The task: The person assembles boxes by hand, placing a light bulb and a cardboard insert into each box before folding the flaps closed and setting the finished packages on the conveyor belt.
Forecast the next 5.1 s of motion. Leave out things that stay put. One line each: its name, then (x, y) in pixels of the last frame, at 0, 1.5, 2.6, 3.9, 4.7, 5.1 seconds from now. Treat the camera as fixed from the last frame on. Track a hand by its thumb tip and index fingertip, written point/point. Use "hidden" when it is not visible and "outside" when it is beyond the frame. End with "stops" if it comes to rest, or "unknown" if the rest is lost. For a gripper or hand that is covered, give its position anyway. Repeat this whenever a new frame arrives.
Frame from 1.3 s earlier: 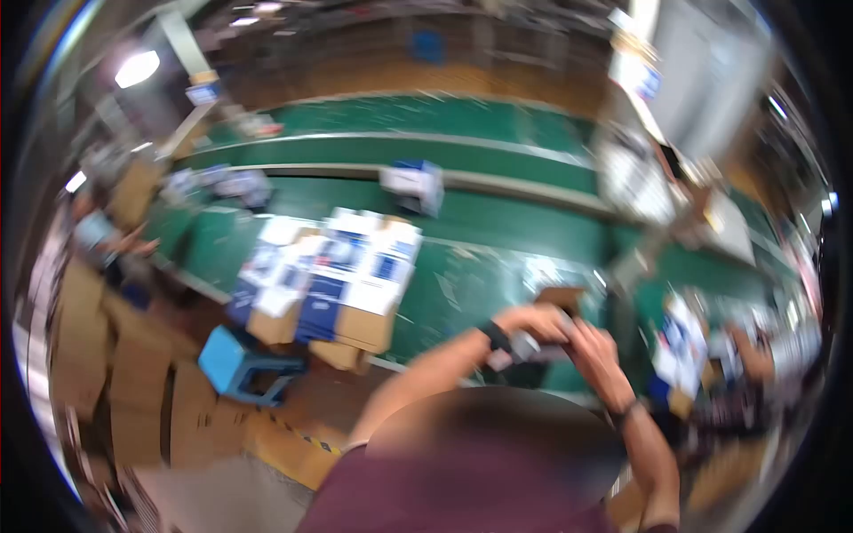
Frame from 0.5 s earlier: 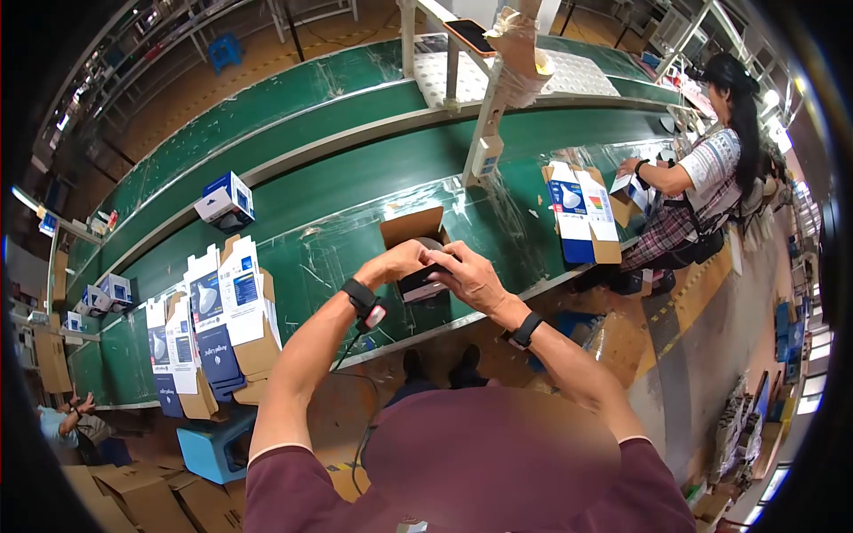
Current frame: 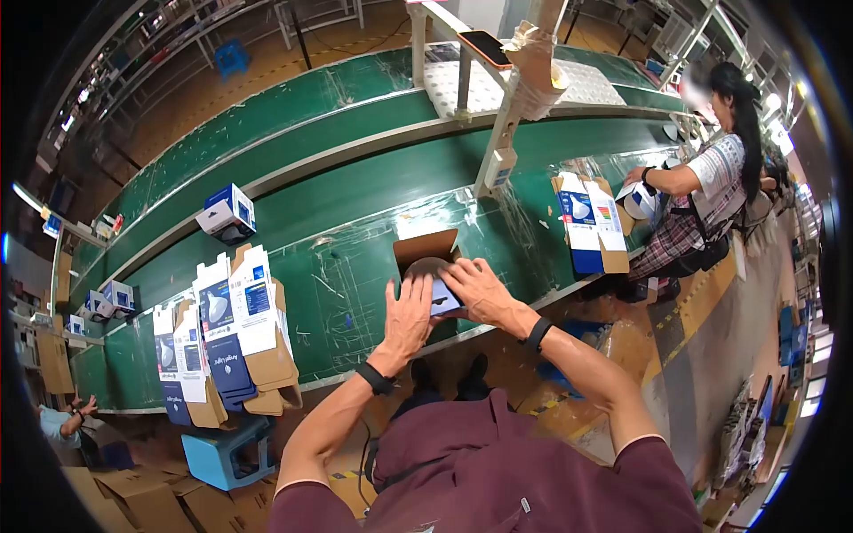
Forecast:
blue and white light bulb box: (429, 273) (430, 291) (430, 288) (411, 287) (283, 229) (236, 227)
left hand: (442, 318)/(429, 277) (406, 322)/(421, 306) (403, 319)/(392, 289) (442, 260)/(414, 232) (290, 179)/(266, 172) (327, 202)/(308, 187)
right hand: (449, 311)/(442, 271) (437, 294)/(442, 266) (424, 313)/(416, 303) (458, 242)/(427, 250) (457, 301)/(450, 305) (538, 226)/(533, 224)

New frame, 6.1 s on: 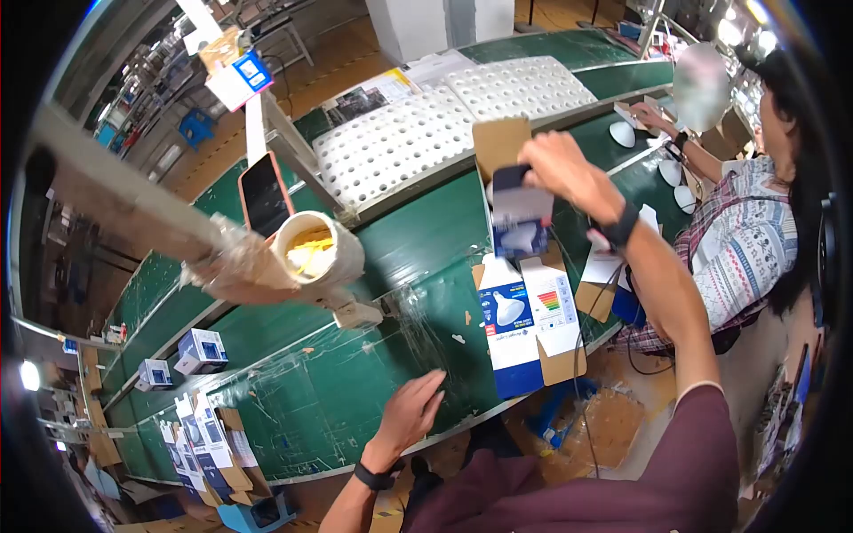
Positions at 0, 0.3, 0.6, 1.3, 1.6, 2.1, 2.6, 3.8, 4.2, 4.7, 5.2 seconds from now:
blue and white light bulb box: (517, 207) outside outside (201, 528) (212, 521) (207, 531) outside (204, 531) (221, 514) (224, 507) (222, 498)
left hand: (439, 398)/(440, 375) (390, 395)/(400, 373) (305, 426)/(324, 425) (290, 461)/(292, 457) (314, 451)/(314, 446) (311, 458)/(312, 458) (283, 463)/(288, 455) (215, 461)/(198, 444) (298, 471)/(285, 457) (301, 474)/(294, 466) (296, 476)/(290, 471)
right hand: (531, 178)/(528, 167) (458, 364)/(461, 362) (318, 440)/(321, 438) (291, 466)/(293, 460) (296, 471)/(286, 463) (299, 479)/(278, 471) (289, 490)/(283, 488) (273, 473)/(267, 466) (307, 479)/(304, 467) (316, 467)/(318, 463) (306, 458)/(305, 438)

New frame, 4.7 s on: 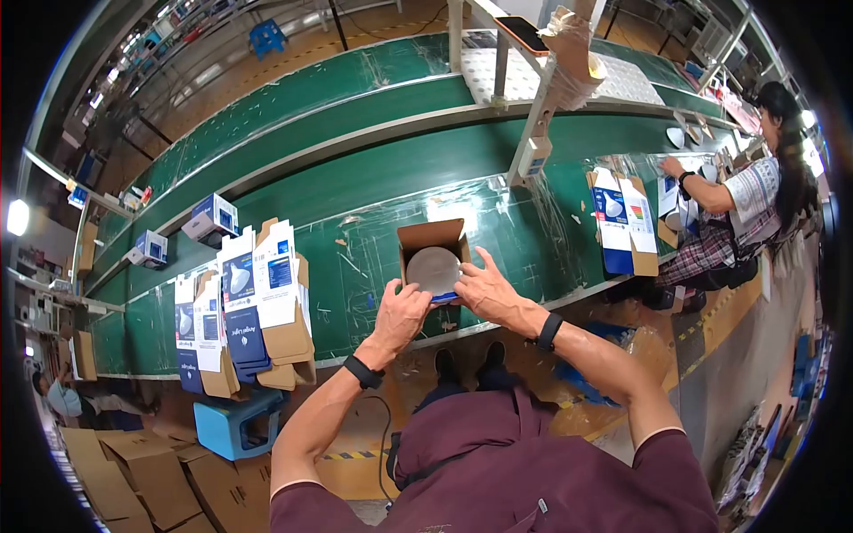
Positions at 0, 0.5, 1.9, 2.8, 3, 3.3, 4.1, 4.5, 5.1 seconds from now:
blue and white light bulb box: (435, 266) (438, 279) (438, 295) (435, 302) (432, 304) (432, 286) (424, 293) stops
left hand: (433, 311)/(426, 300) (423, 314)/(422, 303) (426, 311)/(431, 285) (410, 311)/(411, 289) (416, 312)/(414, 291) (413, 288)/(393, 273) (405, 268)/(394, 263) (424, 283)/(419, 281) (420, 261)/(397, 236)
right hand: (457, 300)/(463, 293) (471, 270)/(470, 251) (441, 299)/(425, 274) (467, 328)/(434, 293) (462, 316)/(434, 295) (436, 279)/(438, 262) (437, 269)/(443, 263) (444, 288)/(445, 279) (443, 263)/(450, 252)

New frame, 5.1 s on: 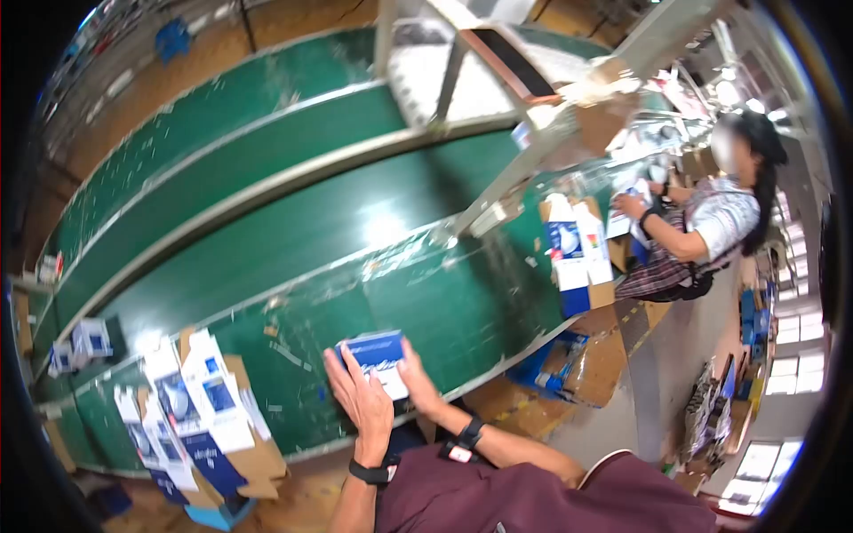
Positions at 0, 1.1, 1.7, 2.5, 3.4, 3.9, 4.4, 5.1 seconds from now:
blue and white light bulb box: (375, 365) (227, 255) (127, 324) stops
blue and white light bulb box: (533, 131) hidden (554, 278) (405, 381) (407, 386) (408, 390) (402, 377) (404, 379)
left hand: (376, 371)/(342, 347) (220, 243)/(195, 217) (452, 342)/(452, 313) (418, 381)/(414, 376) (366, 355)/(363, 349) (413, 401)/(393, 371) (405, 406)/(398, 398) (398, 419)/(398, 417)
right hand: (400, 362)/(402, 338) (570, 133)/(569, 118) (553, 311)/(550, 306) (435, 398)/(436, 387) (430, 389)/(424, 374) (422, 408)/(413, 357) (437, 391)/(424, 385) (443, 374)/(439, 344)

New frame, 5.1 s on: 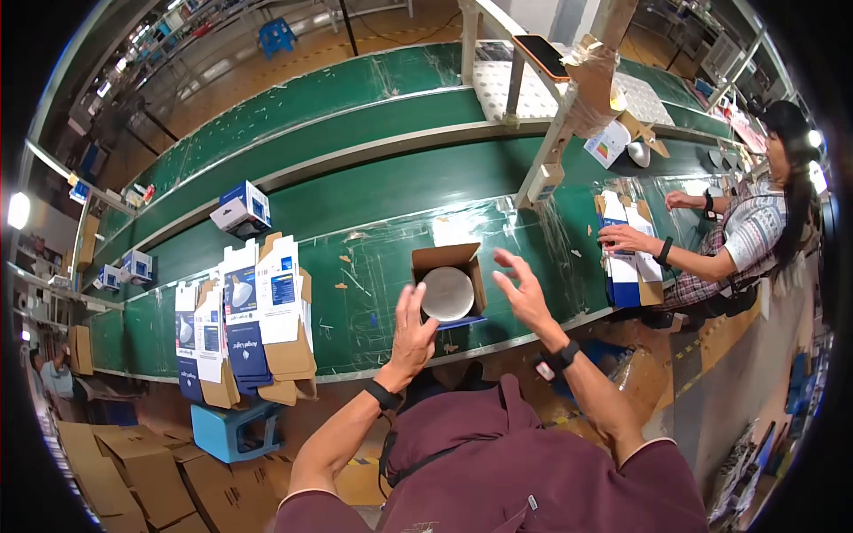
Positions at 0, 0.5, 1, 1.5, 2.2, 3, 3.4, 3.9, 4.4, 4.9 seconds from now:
blue and white light bulb box: (448, 289) (445, 290) (444, 295) (445, 295) (437, 284) (309, 195) (288, 193) stops
blue and white light bulb box: (610, 141) (610, 141) (610, 141) (610, 141) (610, 141) (561, 133) (590, 184) (549, 260) (553, 267) (538, 274)
left hand: (434, 327)/(434, 322) (440, 329)/(453, 304) (438, 328)/(437, 297) (427, 329)/(426, 307) (465, 280)/(431, 247) (306, 172)/(285, 163) (365, 167)/(344, 146) (558, 267)/(552, 280) (551, 270)/(547, 279) (549, 278)/(545, 284)
right hand: (482, 288)/(483, 263) (480, 246)/(467, 245) (456, 319)/(443, 297) (473, 331)/(464, 313) (480, 282)/(455, 277) (617, 140)/(616, 130) (603, 209)/(606, 209) (569, 275)/(575, 270) (560, 281)/(566, 269) (553, 298)/(562, 262)

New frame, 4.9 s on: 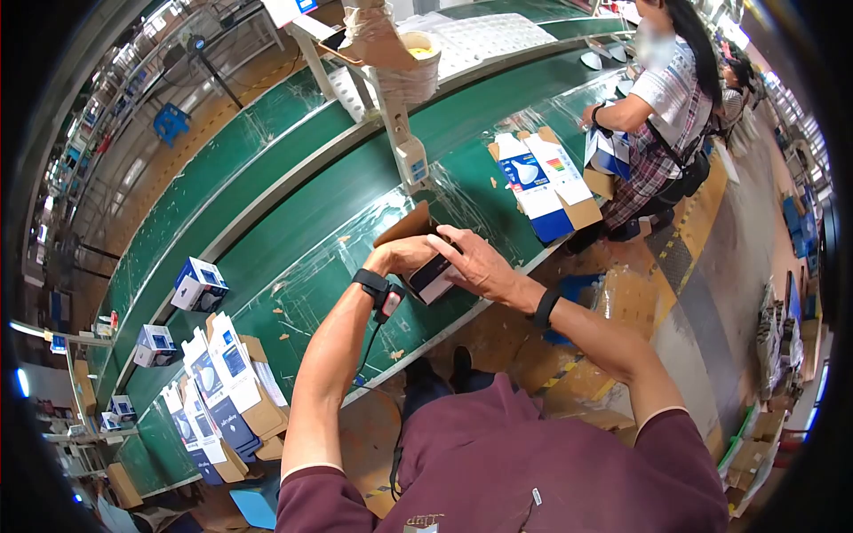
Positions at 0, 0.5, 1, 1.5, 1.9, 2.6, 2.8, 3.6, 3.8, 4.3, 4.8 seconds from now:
blue and white light bulb box: (421, 259) (422, 251) (425, 263) (431, 260) (433, 273) (435, 292) (433, 290) (416, 300) stops
left hand: (446, 254)/(449, 260) (399, 237)/(403, 230) (441, 305)/(415, 262) (429, 302)/(422, 295) (425, 312)/(427, 302) (416, 332)/(436, 320) (425, 322)/(441, 293) (433, 334)/(435, 301) (432, 332)/(435, 303) (405, 339)/(394, 317) (400, 347)/(403, 329)
right hand: (451, 274)/(431, 238) (453, 275)/(449, 265) (436, 262)/(433, 254) (458, 296)/(450, 287) (448, 258)/(449, 232) (437, 261)/(437, 249) (440, 261)/(443, 249) (422, 315)/(408, 288) (424, 319)/(409, 292) (422, 322)/(409, 312) (447, 333)/(438, 321)

